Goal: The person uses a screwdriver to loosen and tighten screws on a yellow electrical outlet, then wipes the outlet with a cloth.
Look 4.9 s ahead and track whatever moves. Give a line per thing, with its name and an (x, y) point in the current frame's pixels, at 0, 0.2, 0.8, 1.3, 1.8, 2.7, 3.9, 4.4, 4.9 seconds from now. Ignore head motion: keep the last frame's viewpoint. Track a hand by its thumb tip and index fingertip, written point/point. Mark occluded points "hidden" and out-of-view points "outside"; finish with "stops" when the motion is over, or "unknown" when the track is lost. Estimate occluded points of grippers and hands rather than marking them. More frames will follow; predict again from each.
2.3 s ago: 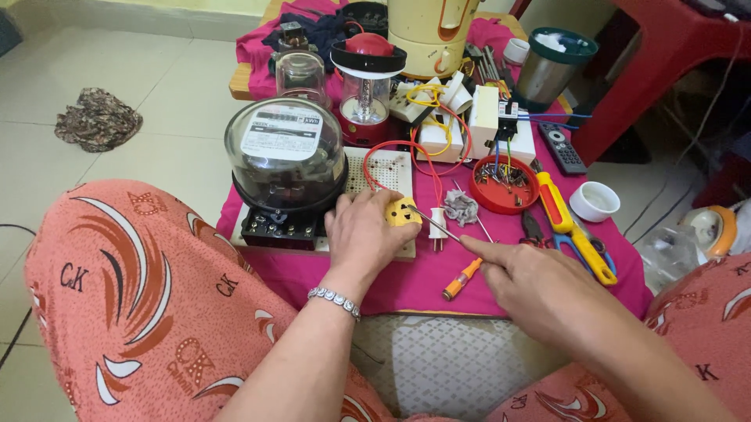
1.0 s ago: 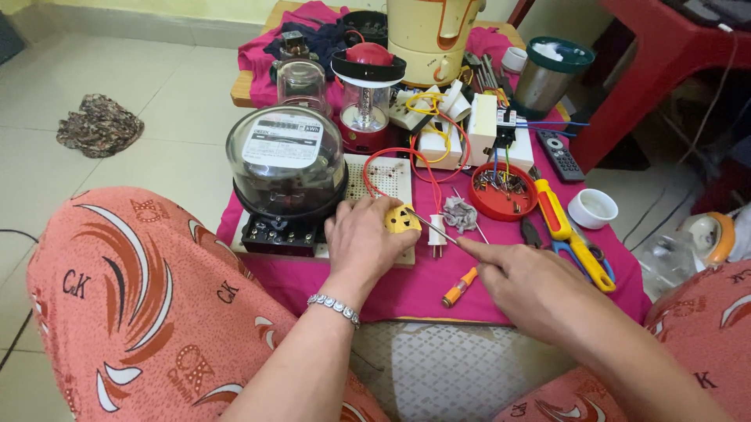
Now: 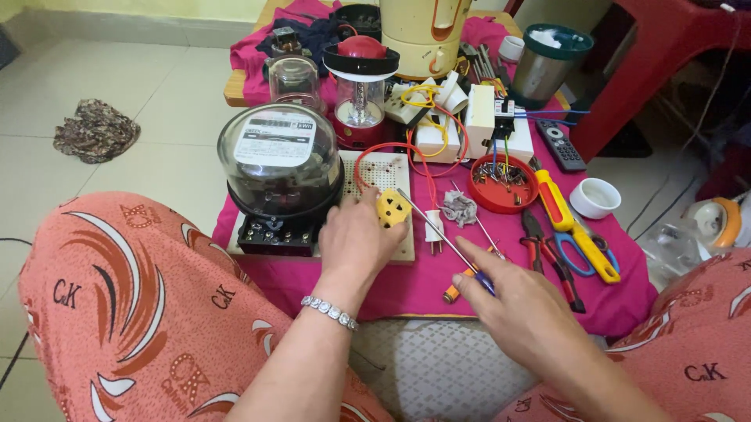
blue-handled screwdriver: (453, 247) (452, 246) (447, 245) (432, 251) (427, 250) (422, 254) (420, 256) (428, 258) (430, 266)
left hand: (401, 223)/(372, 192) (406, 227)/(364, 192) (365, 183)/(384, 187) (351, 187)/(368, 172) (352, 186)/(369, 177) stops
right hand: (462, 282)/(460, 243) (461, 283)/(460, 248) (460, 279)/(447, 240) (452, 290)/(431, 249) (454, 285)/(430, 253) (447, 288)/(423, 254) (439, 290)/(423, 257) (449, 295)/(431, 258) (453, 304)/(435, 265)

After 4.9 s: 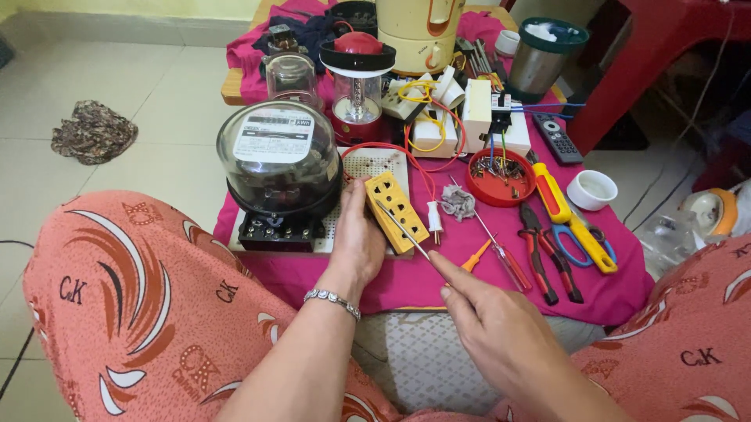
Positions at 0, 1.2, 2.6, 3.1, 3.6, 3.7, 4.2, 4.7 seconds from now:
blue-handled screwdriver: (431, 259) (428, 268) (443, 277) (442, 268) (449, 264) (445, 267) (450, 263) (449, 258)
left hand: (357, 183)/(370, 175) (359, 186)/(369, 180) (362, 183)/(373, 175) (369, 184)/(379, 180) (388, 194)/(380, 180) stops
right hand: (453, 295)/(436, 258) (444, 298)/(432, 263) (457, 306)/(444, 273) (457, 302)/(441, 266) (465, 297)/(451, 263) (457, 298)/(446, 264) (461, 289)/(448, 257) (470, 293)/(452, 254)

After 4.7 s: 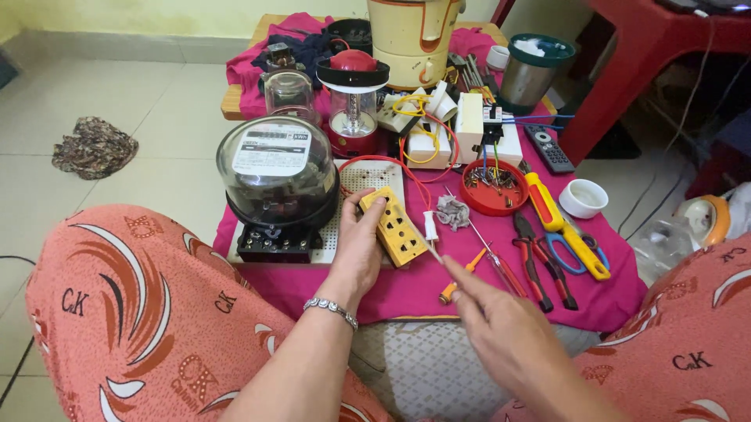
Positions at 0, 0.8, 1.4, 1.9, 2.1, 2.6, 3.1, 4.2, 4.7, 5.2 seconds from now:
yellow electrical outlet: (395, 227) (384, 223) (384, 213) (394, 221) (401, 241) (404, 218) (405, 240) (401, 239) (395, 235) (410, 240)
blue-handled screwdriver: (444, 264) (445, 203) (493, 230) hidden hidden hidden (481, 235) stops
small grey cloth: (452, 212) (452, 212) (452, 212) (446, 201) (449, 198) (427, 171) (405, 207) (378, 219) (393, 218) (408, 206)
left hand: (380, 203)/(374, 189) (351, 185)/(363, 180) (350, 177)/(362, 178) (375, 177)/(378, 183) (408, 199)/(389, 202) (379, 192)/(372, 182) (402, 248)/(389, 205) (394, 246)/(396, 215) (399, 252)/(397, 212) (399, 251)/(393, 214)
right hand: (464, 298)/(447, 259) (454, 225)/(450, 202) (502, 243)/(505, 233) (444, 220)/(440, 189) (449, 209)/(446, 196) (439, 170)/(439, 160) (399, 212)/(401, 201) (376, 229)/(367, 209) (389, 226)/(383, 212) (400, 214)/(395, 201)

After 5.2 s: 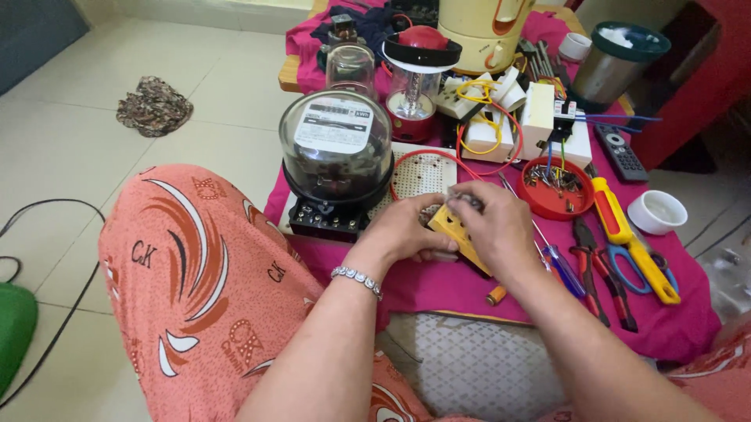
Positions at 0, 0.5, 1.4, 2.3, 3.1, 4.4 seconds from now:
yellow electrical outlet: (460, 237) (455, 233) (451, 222) (458, 232) (465, 236) (458, 231)
small grey cloth: (466, 202) (442, 218) (467, 217) (464, 197) (487, 214) (470, 210)
right hand: (455, 209)/(450, 195) (444, 229)/(438, 216) (450, 225)/(452, 215) (447, 204)/(448, 196) (471, 223)/(472, 214) (459, 213)/(458, 206)

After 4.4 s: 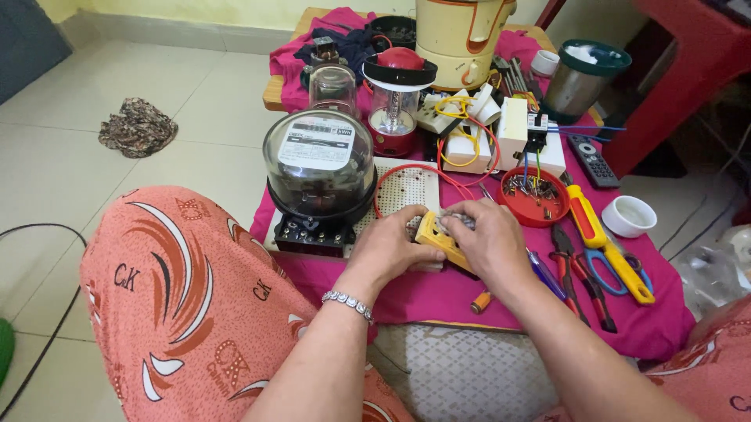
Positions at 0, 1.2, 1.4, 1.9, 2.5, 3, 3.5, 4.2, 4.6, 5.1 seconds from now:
yellow electrical outlet: (446, 241) (444, 242) (436, 233) (437, 231) (440, 226) (440, 227) (434, 231) (450, 233) stops
small grey cloth: (458, 222) (452, 223) (447, 238) (447, 239) (449, 234) (455, 230) (441, 213) (459, 210) (454, 208) (469, 216)
right hand: (447, 224)/(446, 217) (453, 232)/(447, 217) (441, 249)/(441, 234) (443, 247)/(438, 240) (436, 241)/(434, 228) (443, 234)/(444, 228) (427, 217)/(426, 210) (447, 214)/(446, 209) (443, 214)/(441, 209) (457, 222)/(455, 213)

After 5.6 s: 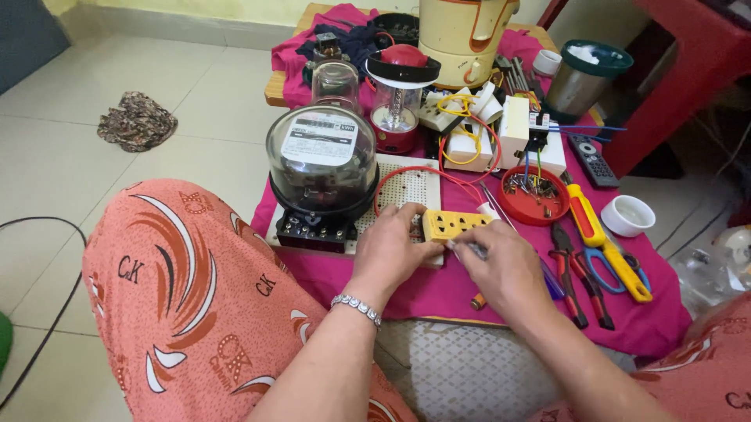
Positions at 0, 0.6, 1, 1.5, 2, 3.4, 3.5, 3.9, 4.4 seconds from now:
small grey cloth: (474, 247) (493, 217) (480, 235) (475, 221) (477, 217) (488, 215) (489, 215) (486, 214) (483, 221)
left hand: (439, 250)/(423, 213) (440, 249)/(422, 210) (454, 253)/(441, 211) stops
right hand: (461, 254)/(458, 246) (482, 220)/(483, 211) (470, 242)/(469, 230) (470, 227)/(469, 217) (468, 223)/(470, 216) (481, 220)/(478, 214) (481, 221)/(479, 216) (479, 220)/(475, 215) (478, 235)/(476, 218)

